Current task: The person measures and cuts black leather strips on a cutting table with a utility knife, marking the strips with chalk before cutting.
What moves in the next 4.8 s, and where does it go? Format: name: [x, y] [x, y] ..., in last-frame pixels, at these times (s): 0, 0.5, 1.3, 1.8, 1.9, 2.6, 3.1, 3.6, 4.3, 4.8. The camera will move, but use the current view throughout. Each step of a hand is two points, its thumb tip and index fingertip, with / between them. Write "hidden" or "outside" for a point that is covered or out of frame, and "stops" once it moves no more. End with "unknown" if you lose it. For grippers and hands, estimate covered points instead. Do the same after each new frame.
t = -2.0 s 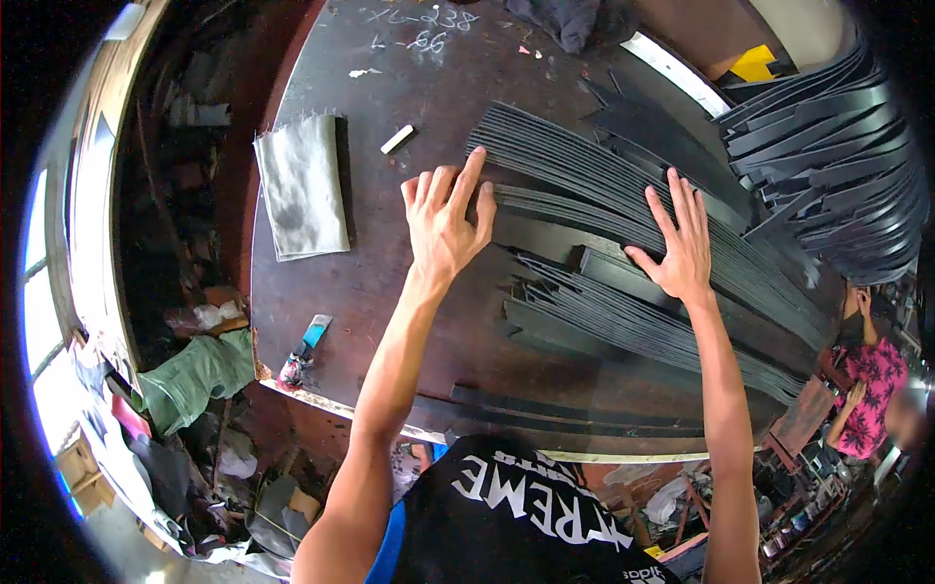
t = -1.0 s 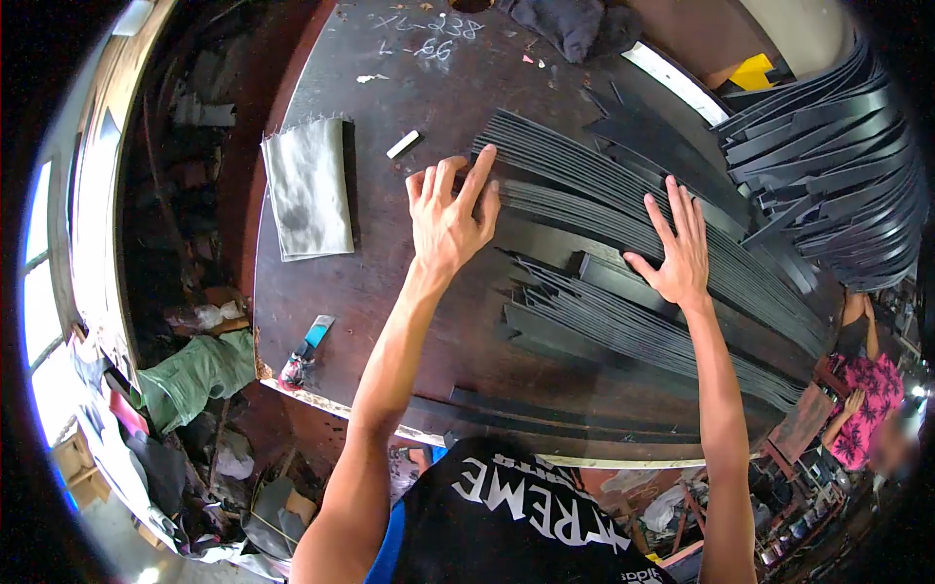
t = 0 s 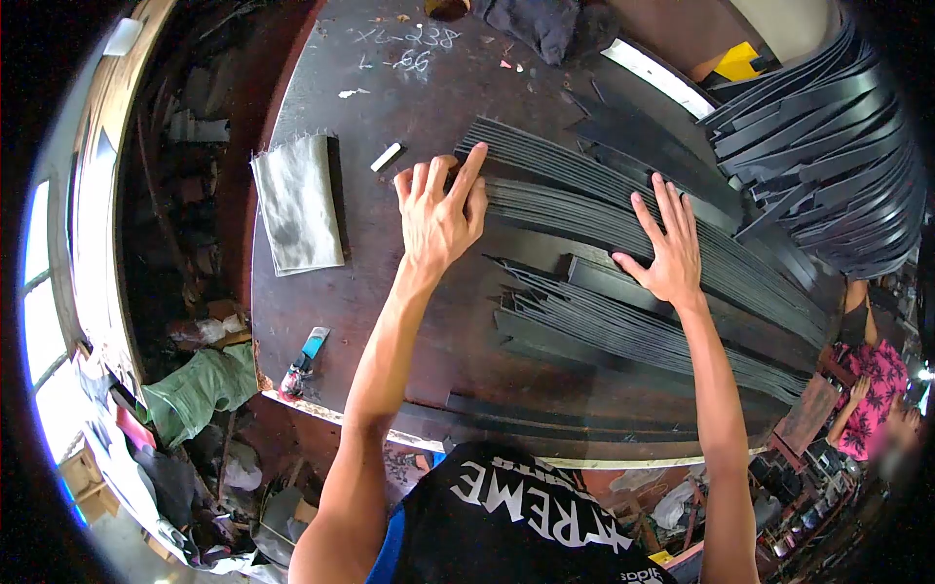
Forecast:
bundle of black leather strips: [628, 219] [630, 226] [631, 222] [635, 220] [636, 218] [635, 217] [630, 230] [636, 232] [703, 256] [703, 256]
left hand: [475, 180]/[484, 145] [477, 181]/[479, 162] [475, 177]/[487, 133] [475, 177]/[489, 133] [475, 177]/[489, 133] [478, 170]/[490, 125] [478, 173]/[487, 139] [478, 169]/[491, 142] [469, 298]/[460, 265] [380, 461]/[378, 450]
right hand: [618, 253]/[632, 192] [620, 252]/[636, 193] [619, 255]/[632, 194] [618, 254]/[632, 193] [619, 254]/[632, 193] [621, 255]/[634, 192] [619, 258]/[641, 199] [619, 260]/[641, 206] [640, 430]/[647, 396] outside

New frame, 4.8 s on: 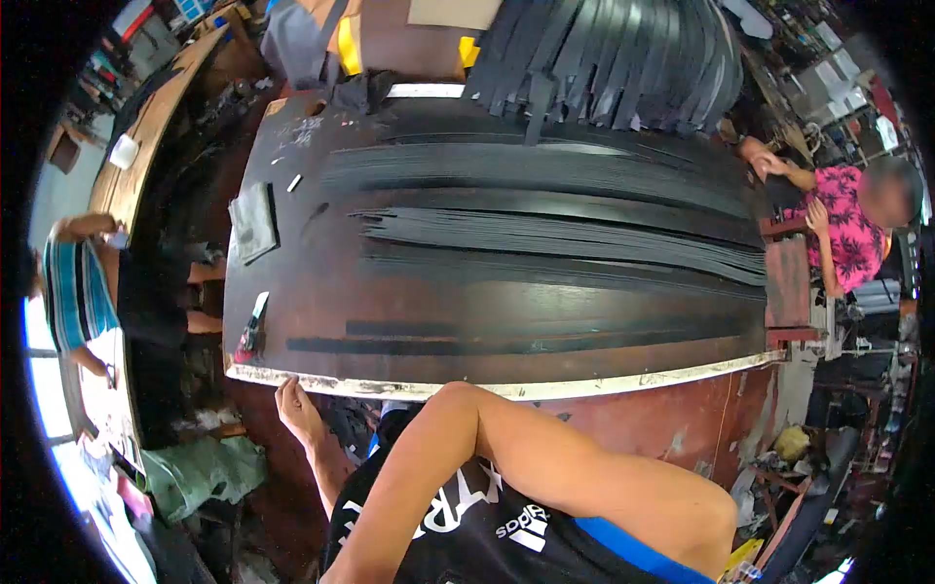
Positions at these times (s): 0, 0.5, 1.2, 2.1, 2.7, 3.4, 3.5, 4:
left hand: [298, 385]/[296, 375] [301, 313]/[304, 304] [252, 231]/[258, 225] [296, 184]/[291, 176] stops
right hand: [280, 468]/[252, 448] [121, 501]/[116, 485] [61, 378]/[67, 376] [314, 123]/[323, 121] [317, 114]/[335, 118] [313, 120]/[335, 120] stops

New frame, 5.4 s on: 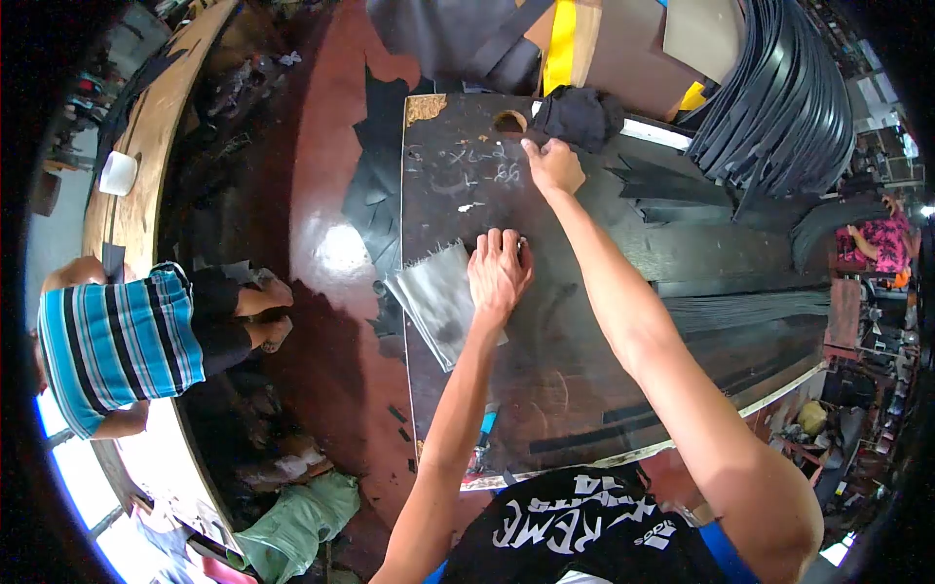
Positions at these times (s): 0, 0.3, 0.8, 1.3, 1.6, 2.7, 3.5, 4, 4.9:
white chalk stick: [522, 241] [522, 242] [520, 240] [512, 222] [504, 151] [511, 145] [513, 154] [507, 155] [508, 277]
left hand: [523, 244]/[514, 241] [522, 246]/[515, 240] [523, 242]/[513, 242] [516, 222]/[507, 219] [509, 152]/[503, 146] [516, 145]/[512, 137] [521, 152]/[518, 144] [521, 154]/[514, 150] [607, 416]/[610, 409]
right hand: [519, 143]/[540, 157] [513, 144]/[539, 157] [510, 150]/[537, 160] [535, 158]/[550, 169] [555, 167]/[566, 175] [557, 167]/[565, 175] [557, 168]/[564, 174] [558, 168]/[564, 174] [748, 431]/[744, 430]

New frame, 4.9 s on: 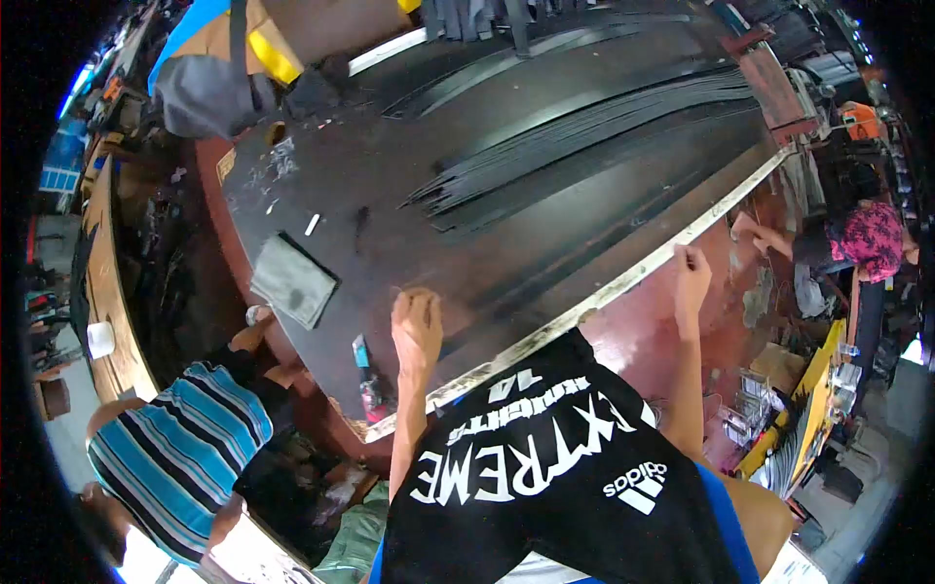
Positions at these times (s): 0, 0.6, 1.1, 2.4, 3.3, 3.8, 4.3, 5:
bundle of black leather strips: [584, 128] [584, 128] [584, 128] [584, 128] [584, 128] [648, 111] [641, 121] [650, 128]
black leather strip marked L: [614, 238] [614, 238] [590, 211] [614, 181] [608, 163] hidden hidden hidden
left hand: [431, 299]/[428, 291] [516, 298]/[512, 297] [546, 268]/[541, 251] [616, 194]/[613, 186] [602, 156]/[598, 146] [601, 153]/[594, 135] [672, 126]/[667, 91] [597, 175]/[586, 129]
right hand: [673, 245]/[670, 247] [646, 267]/[642, 268] [692, 177]/[691, 170] [684, 137]/[680, 120] [697, 143]/[690, 115] [710, 112]/[706, 75] [710, 118]/[701, 85] [710, 119]/[703, 87]

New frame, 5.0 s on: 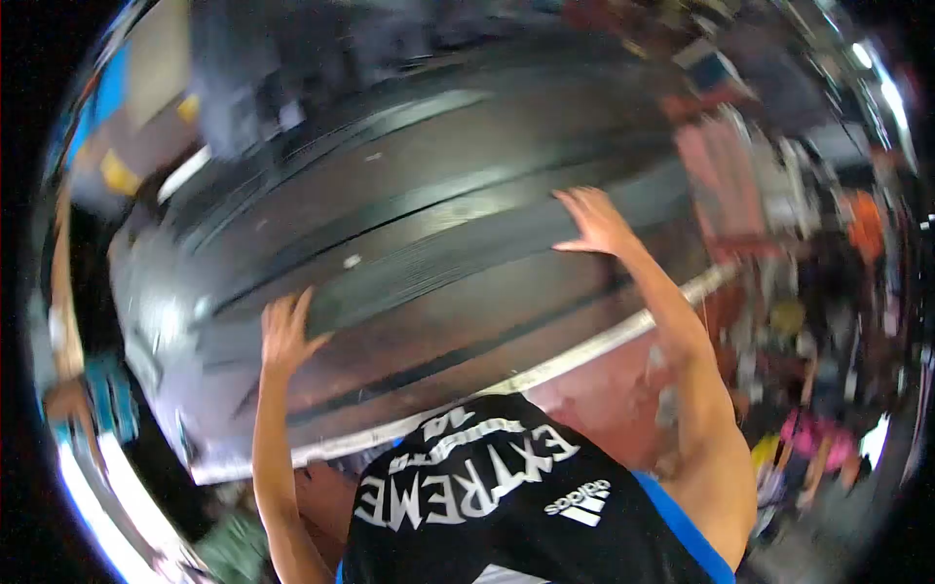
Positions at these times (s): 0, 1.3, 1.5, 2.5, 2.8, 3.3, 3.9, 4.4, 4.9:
bundle of black leather strips: [453, 255] [495, 236] [496, 232] [507, 235] [431, 268] [380, 271] [360, 275] [319, 296] [322, 297]
left hand: [325, 338]/[306, 290] [401, 318]/[395, 286] [402, 319]/[396, 283] [322, 353]/[302, 312] [325, 352]/[304, 308] [329, 346]/[294, 318] [267, 364]/[229, 340] [220, 393]/[185, 377] [220, 386]/[191, 368]
right hand: [558, 247]/[559, 193] [637, 228]/[673, 207] [645, 226]/[670, 211] [672, 211]/[680, 204] [649, 228]/[662, 183] [616, 235]/[618, 185] [473, 306]/[469, 249] [336, 332]/[307, 302] unknown

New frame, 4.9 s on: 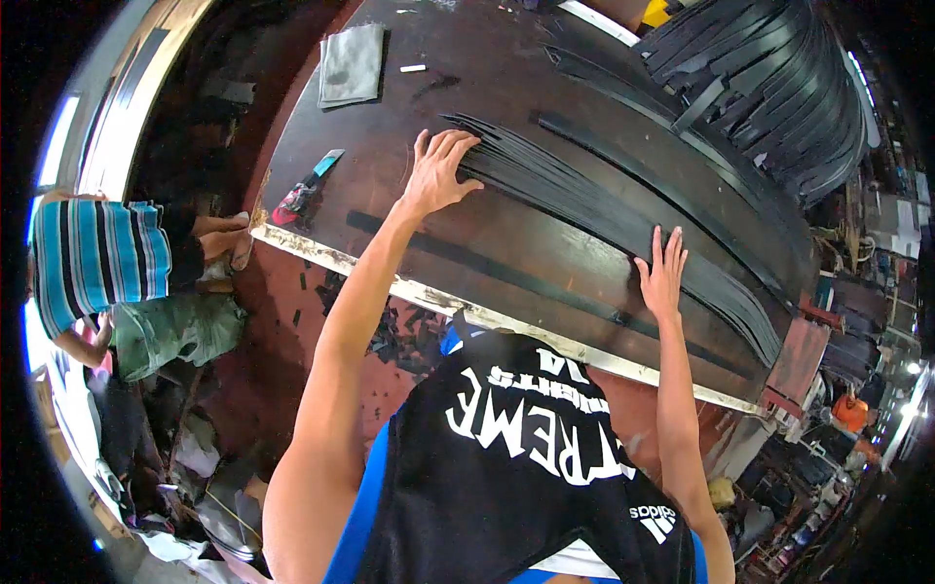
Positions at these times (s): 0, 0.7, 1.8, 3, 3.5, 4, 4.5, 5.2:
bundle of black leather strips: [614, 219] [591, 234] [629, 266] [616, 313] [564, 336] [568, 335] [594, 350] [594, 350]
black leather strip marked XL: [548, 291] [548, 291] [548, 291] [548, 291] [548, 291] [548, 291] [563, 312] [591, 281]
left hand: [477, 185]/[477, 139] [469, 205]/[469, 170] [448, 213]/[449, 177] [473, 298]/[478, 258] [462, 307]/[454, 280] [465, 304]/[462, 275] [491, 267]/[505, 248] [553, 270]/[567, 246]

